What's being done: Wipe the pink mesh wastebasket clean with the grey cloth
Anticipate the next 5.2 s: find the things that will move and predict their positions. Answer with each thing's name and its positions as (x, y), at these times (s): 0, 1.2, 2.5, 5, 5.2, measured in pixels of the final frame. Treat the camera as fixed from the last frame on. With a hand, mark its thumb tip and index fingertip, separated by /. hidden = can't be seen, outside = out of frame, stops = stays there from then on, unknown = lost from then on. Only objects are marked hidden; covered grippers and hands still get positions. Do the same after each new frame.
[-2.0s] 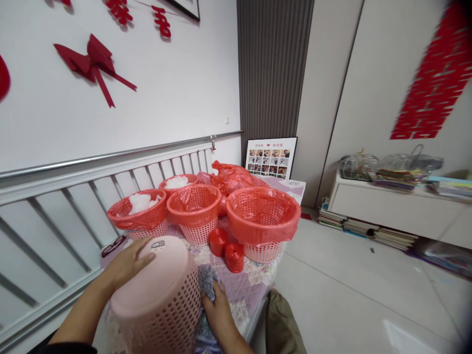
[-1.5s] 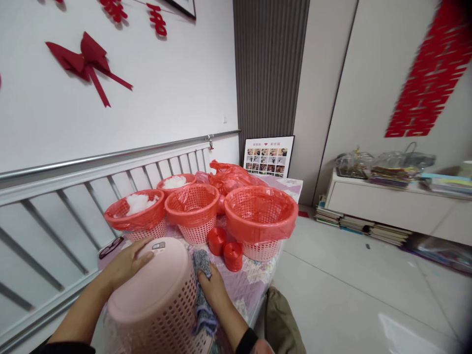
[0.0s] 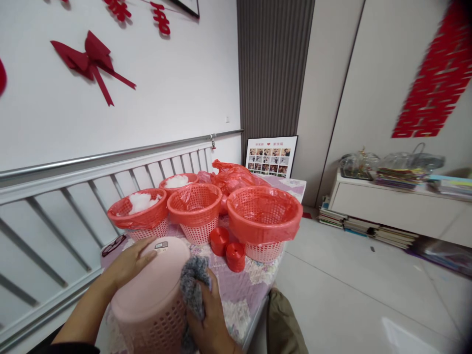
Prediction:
pink mesh wastebasket with sticker: (153, 297) (158, 300) (167, 296) stops
grey cloth: (193, 286) (213, 307) hidden (205, 277) (215, 294)
left hand: (156, 250)/(156, 238) (158, 251)/(157, 238) (167, 235)/(162, 223) (165, 252)/(160, 242) (165, 252)/(160, 242)
right hand: (190, 304)/(191, 278) (210, 310)/(210, 293) unknown

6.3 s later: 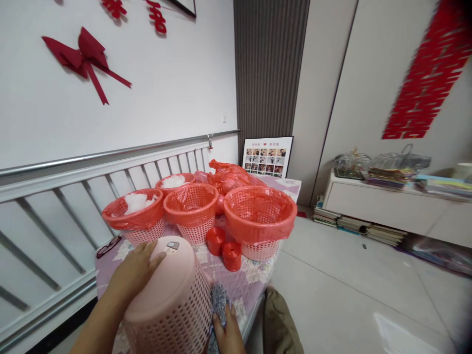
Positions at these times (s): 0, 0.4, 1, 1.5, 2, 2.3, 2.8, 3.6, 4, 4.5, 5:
pink mesh wastebasket with sticker: (167, 297) (158, 298) (164, 295) (167, 298) (159, 300) (151, 300) (157, 299) (157, 299) (154, 298) (156, 299) (158, 301)
grey cloth: (218, 307) (184, 287) (200, 268) (219, 310) (210, 312) (183, 283) (210, 305) (209, 302) (195, 271) (203, 287) (213, 314)
right hand: (212, 312)/(215, 297) (180, 319)/(181, 285) (198, 260)/(196, 244) (214, 292)/(210, 281) (203, 319)/(208, 299) (181, 308)/(183, 275) (208, 302)/(206, 287) (205, 290)/(203, 279) (192, 271)/(189, 255) (197, 263)/(192, 262) (211, 320)/(208, 303)

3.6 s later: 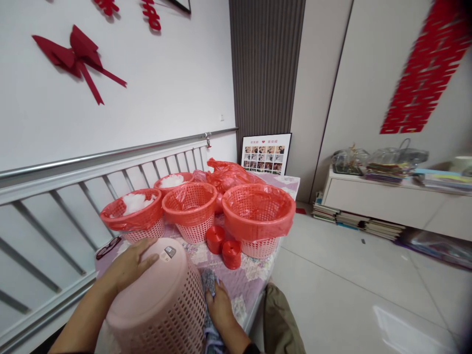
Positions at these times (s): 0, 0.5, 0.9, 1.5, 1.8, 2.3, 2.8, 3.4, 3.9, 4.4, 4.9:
pink mesh wastebasket with sticker: (157, 298) (155, 297) (156, 298) (158, 300) (153, 298) (154, 296) (155, 297) (145, 296) (147, 298) stops
grey cloth: (209, 300) (195, 270) (203, 285) (214, 311) (205, 285) (203, 285) (210, 289) (174, 278) (194, 279) (197, 289) (198, 289)
left hand: (157, 253)/(155, 239) (157, 253)/(156, 239) (157, 253)/(156, 239) (157, 253)/(156, 239) (157, 254)/(158, 240) (158, 254)/(160, 240) (133, 247)/(126, 235) (145, 251)/(140, 236) (146, 254)/(141, 238) stops
right hand: (205, 288)/(203, 277) (192, 269)/(188, 254) (196, 262)/(192, 261) (212, 317)/(209, 301) (203, 291)/(202, 269) (197, 270)/(194, 267) (204, 271)/(202, 265) (170, 297)/(169, 271) (189, 264)/(187, 260) (191, 277)/(189, 267) (195, 291)/(194, 276)

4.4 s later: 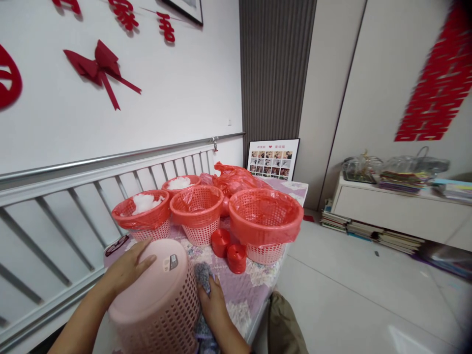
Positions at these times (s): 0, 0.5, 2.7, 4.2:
grey cloth: (203, 292) (203, 292) (192, 299) (211, 291)
right hand: (197, 279)/(195, 269) (201, 294)/(199, 278) (189, 326)/(189, 293) (209, 304)/(204, 279)

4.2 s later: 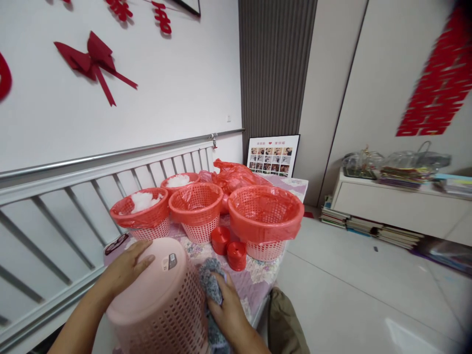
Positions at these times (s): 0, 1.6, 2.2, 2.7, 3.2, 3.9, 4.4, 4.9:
pink mesh wastebasket with sticker: (156, 298) (159, 299) (158, 302) (159, 297) (160, 292) (161, 289) (163, 288) (169, 293)
grey cloth: (211, 289) (216, 313) (213, 317) (215, 320) (227, 296) (174, 240) (195, 256) (200, 266)
left hand: (153, 254)/(150, 241) (154, 252)/(152, 240) (153, 253)/(151, 241) (154, 252)/(153, 241) (155, 252)/(154, 241) (154, 253)/(157, 239) (164, 251)/(168, 239) (158, 239)/(157, 230)
right hand: (209, 302)/(204, 276) (203, 284)/(204, 280) (215, 334)/(209, 315) (216, 340)/(212, 316) (224, 297)/(221, 284) (158, 235)/(161, 234) (181, 236)/(176, 237) (189, 245)/(187, 238)

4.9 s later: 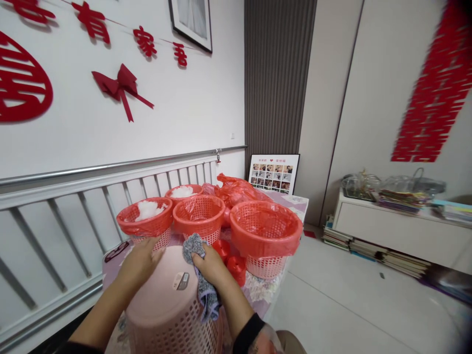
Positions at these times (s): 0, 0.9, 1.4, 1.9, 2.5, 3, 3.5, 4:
pink mesh wastebasket with sticker: (170, 302) (168, 303) (161, 300) (168, 301) (164, 303) (162, 302) (166, 305) (160, 305)
grey cloth: (201, 275) (215, 315) (198, 281) (214, 314) (207, 299) (203, 290) (215, 321) (195, 309)
left hand: (163, 247)/(161, 238) (169, 259)/(166, 246) stops
right hand: (192, 254)/(190, 248) (213, 309)/(210, 293) (196, 294)/(193, 266) (215, 314)/(211, 292) (206, 311)/(205, 285) (199, 312)/(199, 281) (215, 343)/(210, 314) (189, 343)/(187, 311)

